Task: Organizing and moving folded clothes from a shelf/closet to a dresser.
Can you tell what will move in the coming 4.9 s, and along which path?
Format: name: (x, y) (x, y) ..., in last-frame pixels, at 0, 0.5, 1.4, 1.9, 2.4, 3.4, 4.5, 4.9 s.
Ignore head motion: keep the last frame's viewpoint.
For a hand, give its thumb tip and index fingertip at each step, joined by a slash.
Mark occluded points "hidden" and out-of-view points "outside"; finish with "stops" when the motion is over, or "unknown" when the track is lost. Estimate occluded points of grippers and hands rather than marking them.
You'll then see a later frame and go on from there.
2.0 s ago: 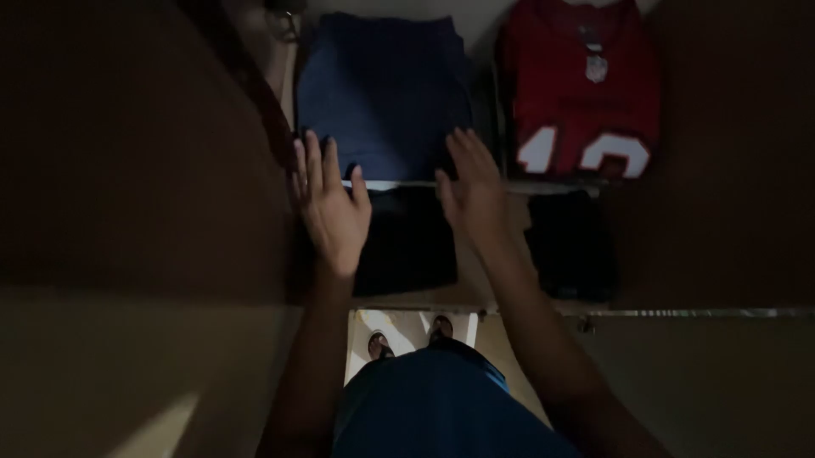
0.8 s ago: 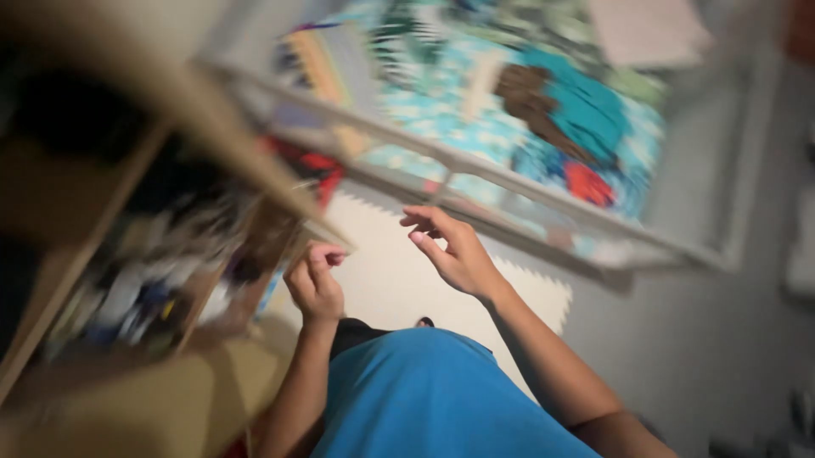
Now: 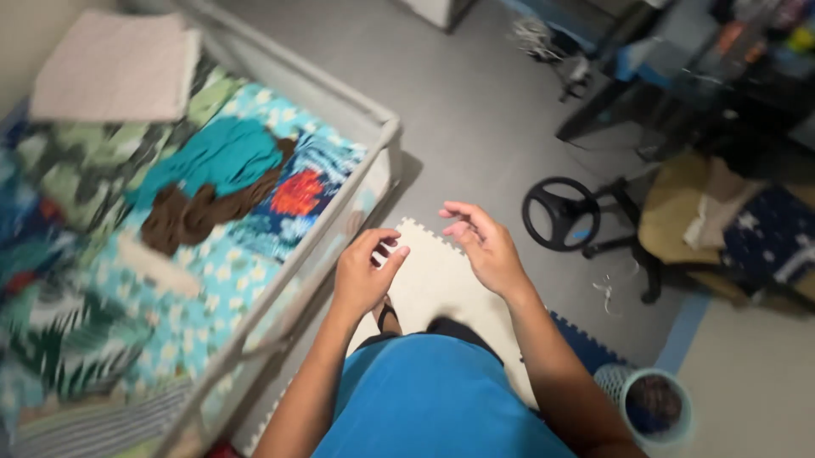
left hand: (405, 251)/(397, 236) (514, 103)/(514, 104) outside outside outside outside outside outside
right hand: (455, 228)/(448, 207) (582, 109)/(577, 95) outside outside outside outside outside outside

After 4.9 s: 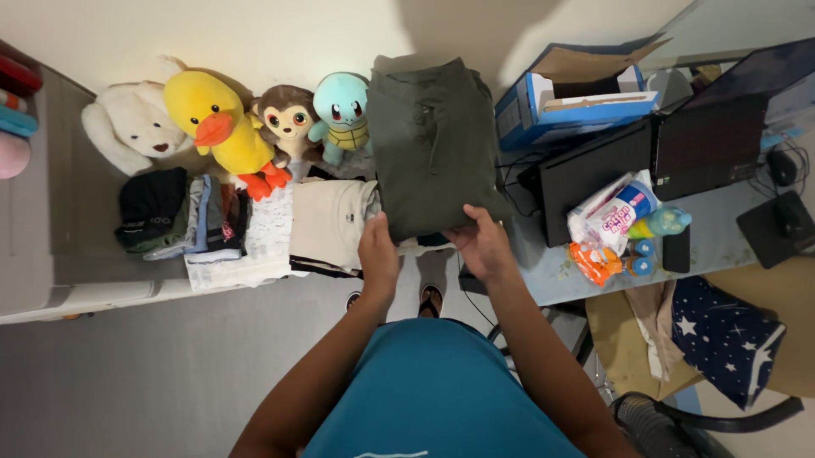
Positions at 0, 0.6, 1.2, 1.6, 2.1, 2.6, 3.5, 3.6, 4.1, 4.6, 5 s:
olive green folded polo shirt: (434, 148) (434, 146) (435, 163) (417, 173) (316, 211) (132, 250) (5, 242) (12, 248) stops
left hand: (378, 215)/(394, 218) (357, 166)/(412, 162) (390, 157)/(427, 143) (354, 169)/(392, 147) (196, 250)/(223, 204) outside outside outside outside outside (353, 208)/(350, 205)
right hand: (471, 206)/(459, 193) (474, 208)/(461, 191) (478, 232)/(462, 216) (479, 248)/(466, 228) (395, 262)/(387, 244) (184, 253)/(180, 236) outside outside outside (241, 254)/(252, 219) (406, 236)/(421, 193)

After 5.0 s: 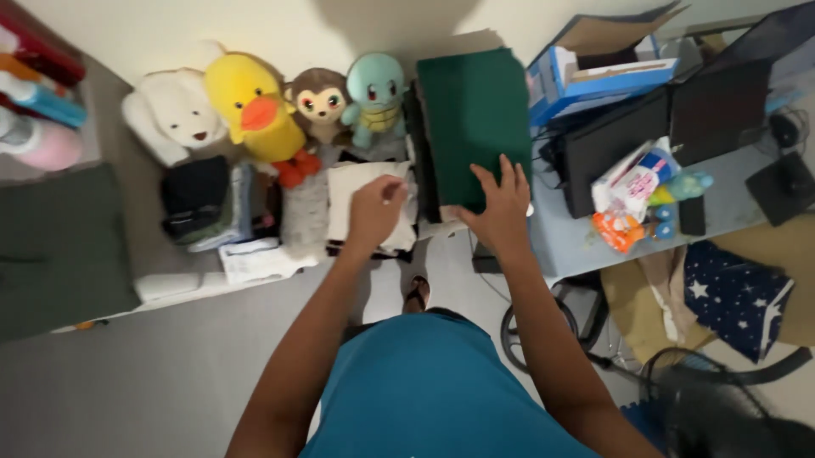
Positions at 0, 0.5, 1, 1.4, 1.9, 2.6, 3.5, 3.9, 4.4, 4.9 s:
emerald green folded garment: (475, 127) (475, 127) (507, 101) (491, 104) (456, 171) (376, 184) (20, 301) outside outside outside
left hand: (405, 187)/(401, 185) (474, 169)/(460, 176) (450, 165)/(459, 168) (460, 146)/(483, 144) (429, 145)/(462, 135) (320, 180)/(354, 149) outside outside outside outside
right hand: (459, 211)/(474, 167) (487, 198)/(487, 164) (558, 134)/(546, 124) (518, 166)/(515, 141) (497, 245)/(474, 235) (439, 203)/(426, 190) (85, 277)/(72, 231) outside outside outside

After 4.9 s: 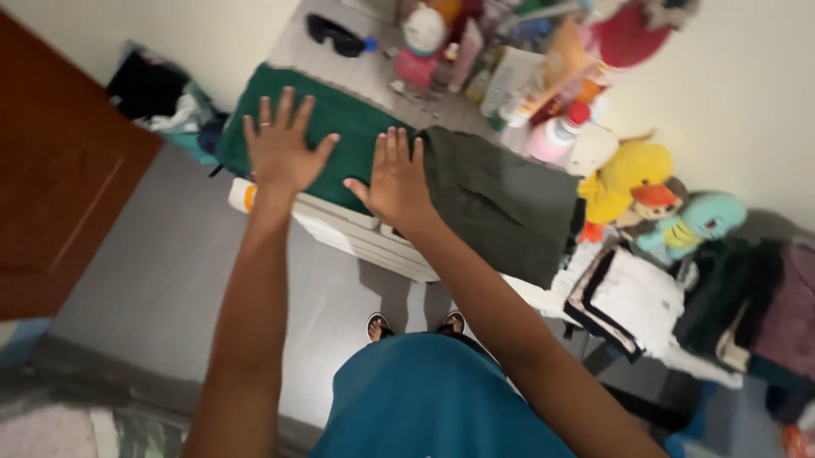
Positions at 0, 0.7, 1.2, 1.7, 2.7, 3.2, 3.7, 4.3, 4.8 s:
dusty pink folded polo shirt: (790, 312) (790, 312) (790, 312) (790, 312) (796, 319) (798, 348) (794, 341) (652, 314) (508, 221)
left hand: (335, 138)/(307, 95) (499, 189)/(497, 190) (721, 324)/(714, 318) (758, 358)/(750, 345) (776, 316)/(801, 323) outside (810, 299)/outside (629, 284)/(650, 282) (469, 200)/(478, 178)
right hand: (347, 182)/(384, 134) (609, 282)/(631, 260) (785, 362)/(803, 356) (799, 362)/(805, 363) outside outside outside (744, 334)/(761, 303) (591, 254)/(608, 221)

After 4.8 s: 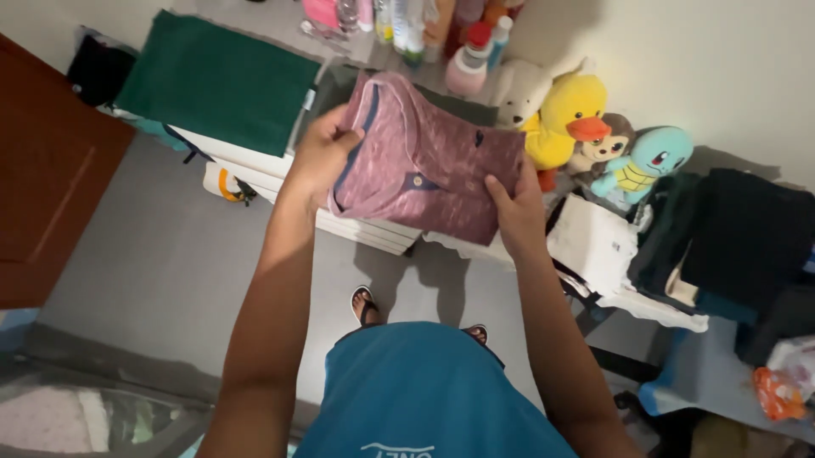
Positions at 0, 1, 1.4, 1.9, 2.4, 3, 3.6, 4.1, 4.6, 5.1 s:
dusty pink folded polo shirt: (423, 160) (380, 140) stops
black folded shirt: (751, 242) (751, 242) (751, 242) (751, 242) (751, 242) (745, 239) (758, 261) (680, 250) (592, 230) (445, 175)
left hand: (362, 132)/(370, 109) (394, 133)/(393, 95) (466, 169)/(464, 148) (583, 243)/(585, 242) (680, 282)/(672, 279) (699, 270)/(693, 262) (701, 259)/(718, 251) (673, 221)/(706, 219) (512, 200)/(563, 177) (365, 149)/(393, 140)
right hand: (488, 178)/(503, 143) (426, 152)/(456, 123) (528, 197)/(541, 173) (674, 286)/(674, 272) (741, 300)/(744, 293) (742, 295)/(728, 288) (782, 295)/(768, 275) (738, 293)/(730, 285) (655, 256)/(655, 231) (500, 189)/(518, 161)

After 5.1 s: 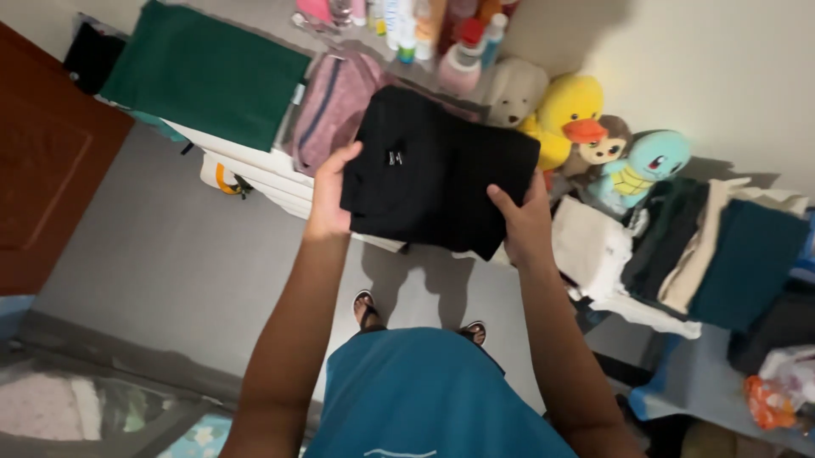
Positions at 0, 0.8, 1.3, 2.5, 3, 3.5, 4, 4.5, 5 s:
black folded shirt: (437, 172) (381, 126) (398, 147) stops
dark teal folded garment: (749, 265) (749, 265) (749, 265) (749, 265) (731, 259) (743, 262) (719, 297) (700, 277) (695, 270)
left hand: (354, 143)/(384, 135) (370, 110)/(364, 75) (369, 105)/(361, 68) (614, 236)/(610, 233) (668, 270)/(666, 272) (691, 287)/(690, 285) (706, 250)/(725, 273) (684, 234)/(712, 256) (665, 219)/(704, 240)
right hand: (491, 188)/(511, 160) (385, 142)/(403, 98) (425, 147)/(465, 117) (725, 317)/(730, 315) (732, 312)/(760, 314) (741, 310)/(745, 315) (775, 334)/(777, 305) (772, 318)/(770, 317) (761, 314)/(768, 288)

